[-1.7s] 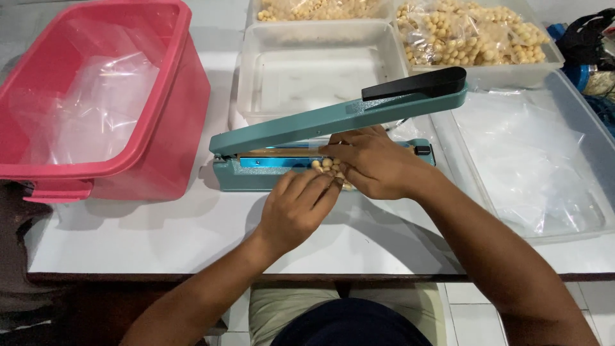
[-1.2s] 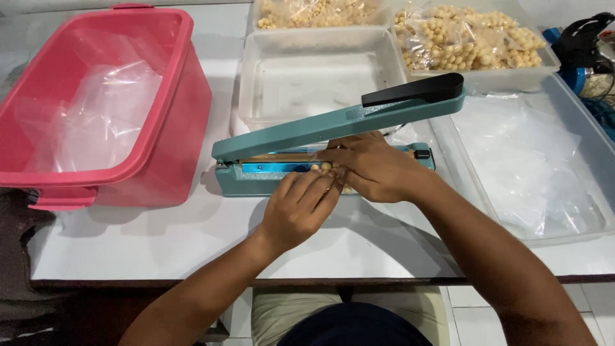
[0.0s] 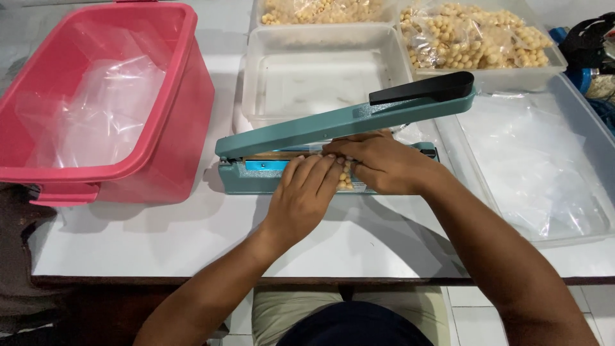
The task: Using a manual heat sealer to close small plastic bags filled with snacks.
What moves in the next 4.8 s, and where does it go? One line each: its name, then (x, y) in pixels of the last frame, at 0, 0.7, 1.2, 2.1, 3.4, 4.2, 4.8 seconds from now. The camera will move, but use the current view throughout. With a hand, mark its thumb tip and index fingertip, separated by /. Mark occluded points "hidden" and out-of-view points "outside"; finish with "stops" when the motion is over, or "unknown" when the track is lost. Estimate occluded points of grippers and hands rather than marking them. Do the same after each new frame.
teal heat sealer with black-handled lever: (334, 129) (334, 129) (334, 129) (334, 129) (330, 142) (327, 149) (327, 150)
right hand: (358, 166)/(326, 152) (353, 160)/(323, 144) (362, 173)/(326, 149) (432, 114)/(431, 64) (378, 137)/(392, 94) (376, 143)/(395, 113) (375, 146)/(394, 119)

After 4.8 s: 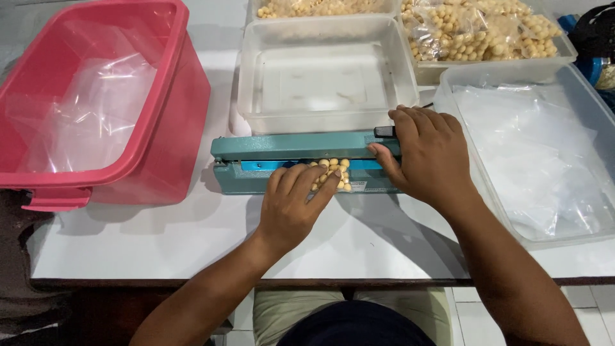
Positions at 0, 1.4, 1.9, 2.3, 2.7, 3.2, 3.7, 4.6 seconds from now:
teal heat sealer with black-handled lever: (324, 149) (325, 148) (325, 148) (325, 148) (328, 146) (326, 149) (325, 147) (330, 130)
left hand: (329, 179)/(335, 175) (346, 197)/(320, 142) (345, 196)/(320, 142) (347, 197)/(320, 142) (341, 196)/(323, 150) (334, 181)/(340, 177) (332, 183)/(338, 180) (337, 176)/(336, 175)
right hand: (373, 145)/(393, 115) (371, 146)/(388, 106) (371, 146)/(389, 107) (371, 147)/(389, 107) (371, 144)/(390, 104) (371, 146)/(391, 106) (373, 143)/(391, 103) (364, 117)/(387, 55)

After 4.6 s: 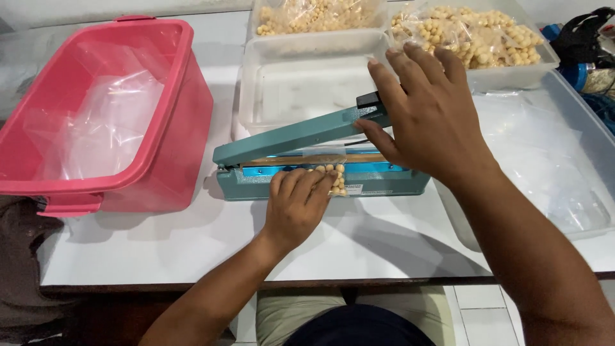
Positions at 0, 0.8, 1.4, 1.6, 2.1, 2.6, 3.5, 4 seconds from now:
small clear bag of round snacks: (333, 174) (338, 179) (343, 181) (342, 183) (342, 179) (344, 181) (345, 175) (343, 175)
left hand: (333, 178)/(332, 176) (323, 178)/(332, 155) (345, 202)/(332, 183) (348, 206)/(333, 180) (338, 198)/(327, 185) (347, 202)/(335, 183) (342, 190)/(334, 185) (340, 187)/(332, 182)
right hand: (356, 121)/(375, 64) (381, 169)/(371, 153) (386, 185)/(390, 135) (352, 208)/(355, 175) (352, 198)/(354, 191) (354, 193)/(357, 190) (348, 195)/(354, 187) (348, 196)/(352, 183)

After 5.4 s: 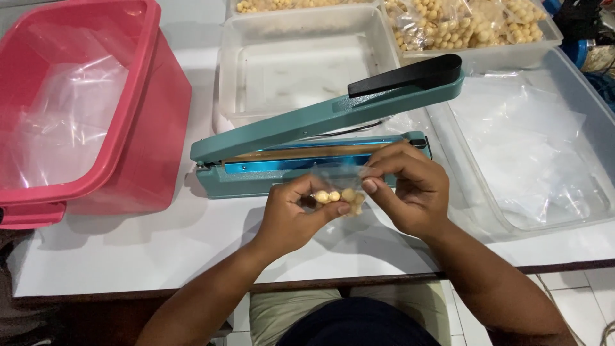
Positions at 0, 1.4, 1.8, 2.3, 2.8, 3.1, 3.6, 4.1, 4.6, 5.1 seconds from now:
small clear bag of round snacks: (339, 192) (348, 185) (350, 198) (340, 174) (341, 176) (338, 186) (339, 192) (329, 198) (332, 200) (327, 189)
teal heat sealer with black-handled lever: (318, 123) (318, 123) (318, 123) (318, 123) (318, 123) (318, 123) (318, 123) (318, 123) (329, 140) (348, 139)
left hand: (348, 209)/(332, 200) (336, 191)/(346, 193) (358, 232)/(349, 187) (343, 196)/(336, 182) (333, 189)/(331, 185) (329, 189)/(331, 176) (341, 196)/(336, 183) (343, 207)/(335, 191) (340, 206)/(334, 198) (332, 194)/(323, 196)
right hand: (365, 179)/(366, 174) (379, 169)/(380, 169) (374, 171)/(375, 171) (341, 203)/(351, 168) (341, 200)/(349, 177) (339, 206)/(347, 176) (361, 180)/(362, 178) (390, 166)/(399, 137) (387, 138)/(377, 98) (381, 138)/(373, 109)

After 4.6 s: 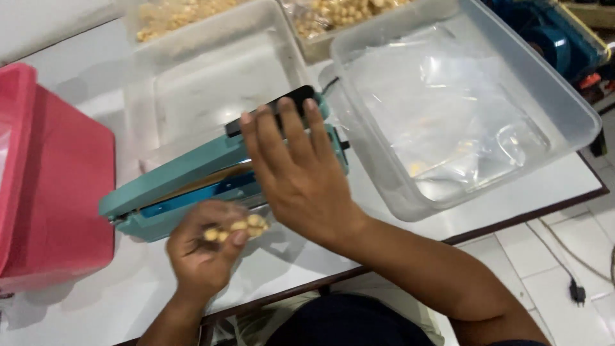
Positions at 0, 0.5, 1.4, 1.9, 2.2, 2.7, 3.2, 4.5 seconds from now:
small clear bag of round snacks: (235, 225) (233, 213) (253, 214) (293, 210) (270, 193) (282, 191) (304, 213) (286, 211)
teal heat sealer with black-handled lever: (217, 165) (243, 158) (225, 121) (225, 121) (252, 127) (239, 137) (225, 140) (239, 138)
left hand: (245, 230)/(238, 223) (237, 218)/(232, 220) (256, 216)/(249, 216) (304, 216)/(299, 205) (278, 191)/(270, 191) (289, 191)/(280, 190) (315, 213)/(309, 205) (278, 208)/(279, 194)
right hand: (270, 154)/(247, 115) (272, 152)/(259, 123) (282, 149)/(260, 114) (358, 178)/(359, 158) (370, 183)/(362, 147) (361, 163)/(359, 150) (358, 159)/(358, 158) (300, 208)/(301, 200)

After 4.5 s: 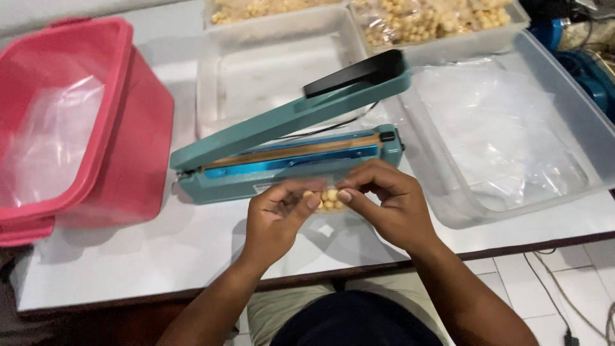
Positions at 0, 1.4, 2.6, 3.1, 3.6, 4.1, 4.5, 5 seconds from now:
small clear bag of round snacks: (327, 197) (309, 205) (300, 210) (299, 200) (305, 195) stops
left hand: (320, 194)/(319, 180) (301, 204)/(305, 202) (284, 202)/(280, 185) (279, 188)/(267, 165) (290, 192)/(264, 153) (284, 190)/(257, 154) (283, 190)/(261, 156) (300, 198)/(270, 157)
right hand: (341, 195)/(342, 187) (315, 226)/(318, 188) (318, 197)/(315, 198) (322, 195)/(312, 164) (324, 181)/(320, 146) (327, 180)/(323, 146) (325, 182)/(325, 147) (319, 197)/(321, 157)

